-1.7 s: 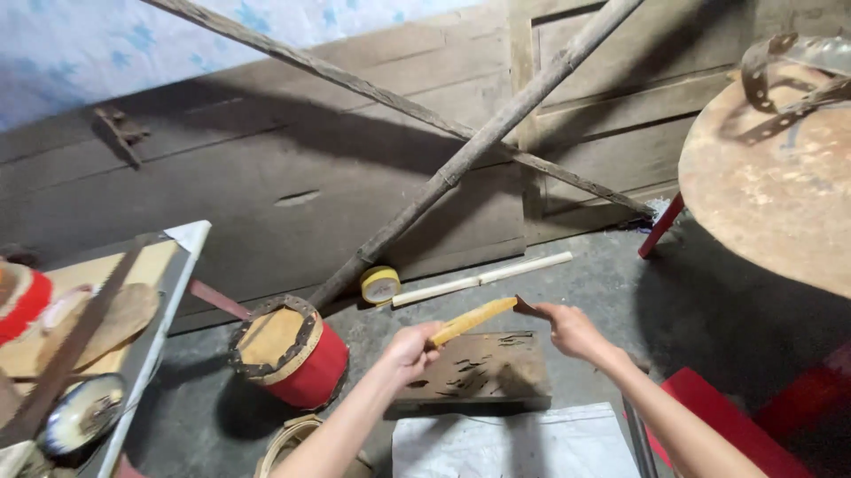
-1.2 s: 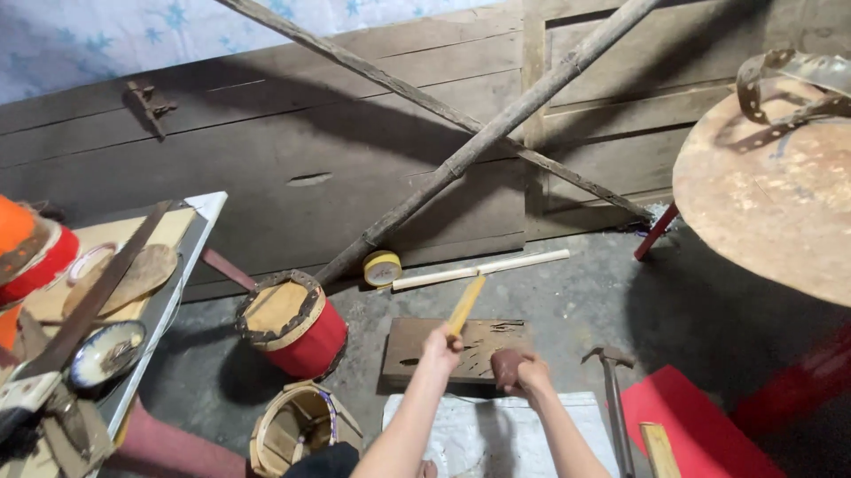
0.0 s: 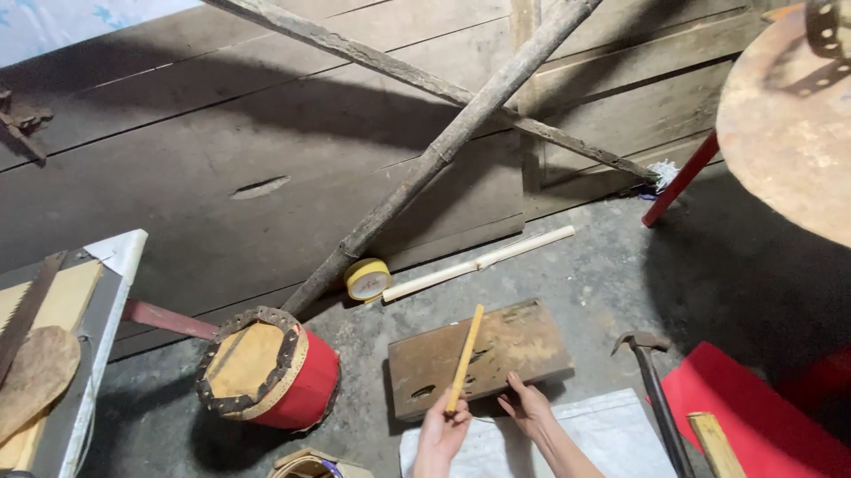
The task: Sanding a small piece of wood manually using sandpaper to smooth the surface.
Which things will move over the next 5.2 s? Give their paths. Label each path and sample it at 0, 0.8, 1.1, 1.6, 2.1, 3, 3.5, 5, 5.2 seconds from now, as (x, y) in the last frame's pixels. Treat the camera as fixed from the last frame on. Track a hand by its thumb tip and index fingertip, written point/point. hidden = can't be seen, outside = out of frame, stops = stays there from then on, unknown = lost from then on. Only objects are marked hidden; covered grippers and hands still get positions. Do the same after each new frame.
small yellow wooden slat: (465, 358) (511, 449) (504, 472) outside (516, 465) (516, 465) outside (517, 459) (511, 472)
red-brown sandpaper with pale backing: hidden hidden outside outside outside outside (515, 456) (505, 448) (535, 428)
worn brown wooden block: (479, 356) (525, 468) stops
left hand: (452, 390)/(457, 384) outside/(492, 462) outside outside outside outside outside outside outside
right hand: (510, 373)/(510, 375) outside outside outside outside outside outside/(521, 468) (524, 473)/(512, 453) (554, 455)/(548, 428)

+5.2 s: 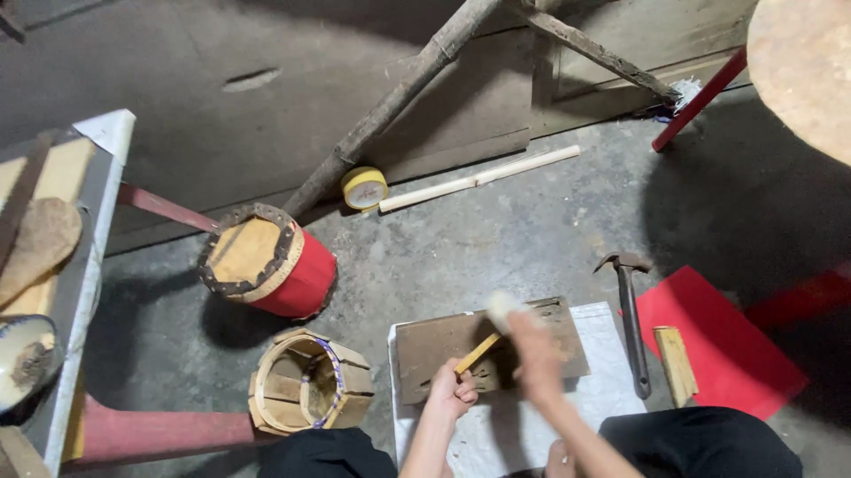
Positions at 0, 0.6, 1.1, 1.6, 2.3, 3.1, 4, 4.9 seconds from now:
small yellow wooden slat: (480, 351) (481, 350) (484, 344) (501, 330) (488, 342) (486, 350) (493, 328) (496, 344)
red-brown sandpaper with pale backing: (504, 312) (495, 315) (523, 309) (460, 347) (469, 360) (453, 362) (523, 331) (524, 347)
left hand: (465, 364)/(461, 370) (464, 370)/(459, 375) (450, 360)/(456, 370) (461, 370)/(455, 371) (444, 346)/(462, 349) (451, 363)/(469, 359) (458, 357)/(464, 337) (494, 384)/(486, 369)
right hand: (517, 333)/(516, 313) (504, 333)/(501, 315) (523, 312)/(519, 305) (475, 380)/(457, 354) (474, 367)/(468, 355) (476, 414)/(443, 383) (521, 374)/(514, 333) (493, 368)/(483, 360)

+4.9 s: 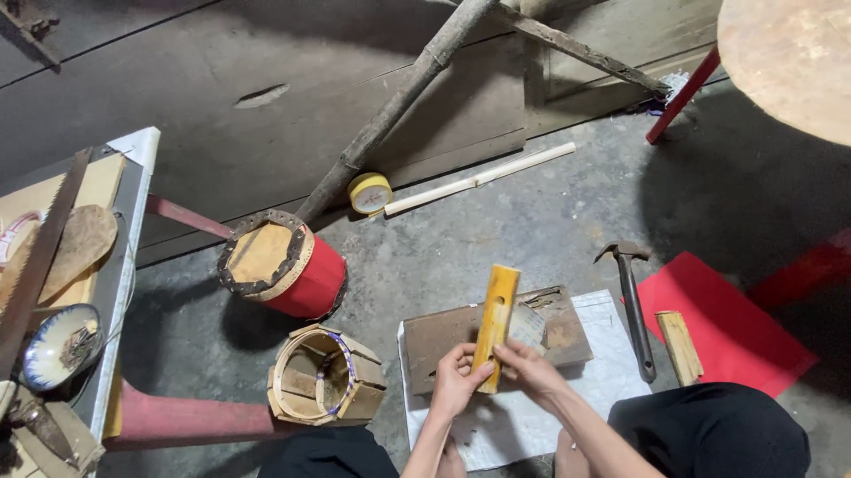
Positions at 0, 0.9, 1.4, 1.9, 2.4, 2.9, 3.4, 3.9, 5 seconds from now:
small yellow wooden slat: (495, 328) (554, 314) (573, 297) (492, 350) (509, 346) (577, 296) (606, 315) (626, 315) (557, 332)
red-brown sandpaper with pale backing: (527, 328) (527, 328) (523, 347) (413, 333) (423, 342) (417, 341) (414, 347) (473, 333) (424, 344)
worn brown wooden block: (496, 340) (496, 340) (496, 340) (496, 340) (496, 340) (488, 336) (495, 339) (519, 335) (503, 342)
left hand: (494, 365)/(486, 351) (510, 378)/(507, 355) (525, 376)/(534, 349) (401, 329)/(410, 339) (409, 340)/(412, 339) (402, 335)/(407, 333) (398, 343)/(398, 345) (461, 316)/(456, 319) (410, 334)/(413, 335)
right hand: (492, 350)/(484, 345) (562, 325)/(561, 340) (579, 320)/(573, 325) (520, 365)/(499, 370) (527, 384)/(523, 363) (580, 332)/(585, 313) (590, 335)/(596, 340) (611, 325)/(614, 335) (558, 345)/(555, 341)

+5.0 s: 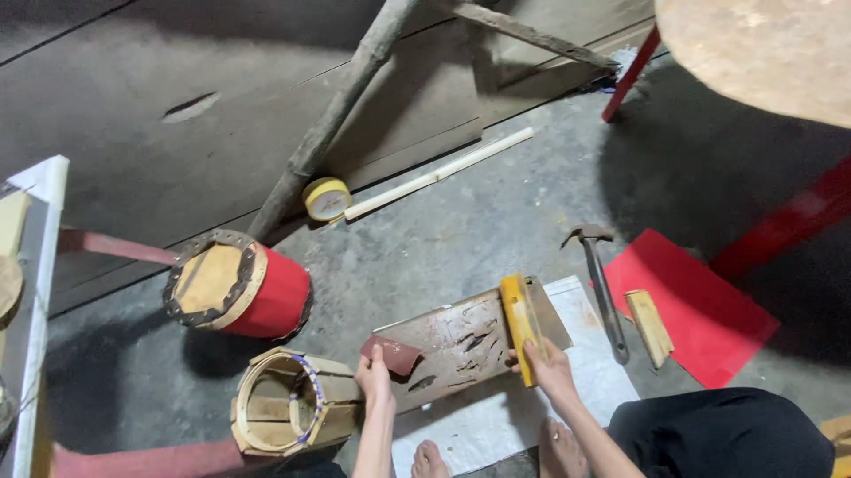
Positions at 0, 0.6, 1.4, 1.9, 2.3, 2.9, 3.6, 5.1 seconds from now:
small yellow wooden slat: (521, 329) (491, 332) (413, 355) (419, 350) (440, 369) (441, 374) (436, 361) (486, 335)
red-brown sandpaper with pale backing: (392, 355) (431, 344) (452, 350) (466, 335) (421, 379) (452, 355) (482, 327) hidden
left hand: (375, 347)/(380, 347) (414, 338)/(405, 343) (414, 354)/(417, 349) (401, 351)/(431, 343) (430, 365)/(452, 367) (431, 375)/(453, 377) (422, 358)/(445, 361) (453, 401)/(448, 377)
right hand: (523, 343)/(521, 338) (497, 348)/(496, 340) (467, 345)/(462, 339) (480, 347)/(484, 347) (445, 408)/(428, 386) (469, 390)/(442, 366) (505, 348)/(491, 317) (484, 362)/(481, 354)

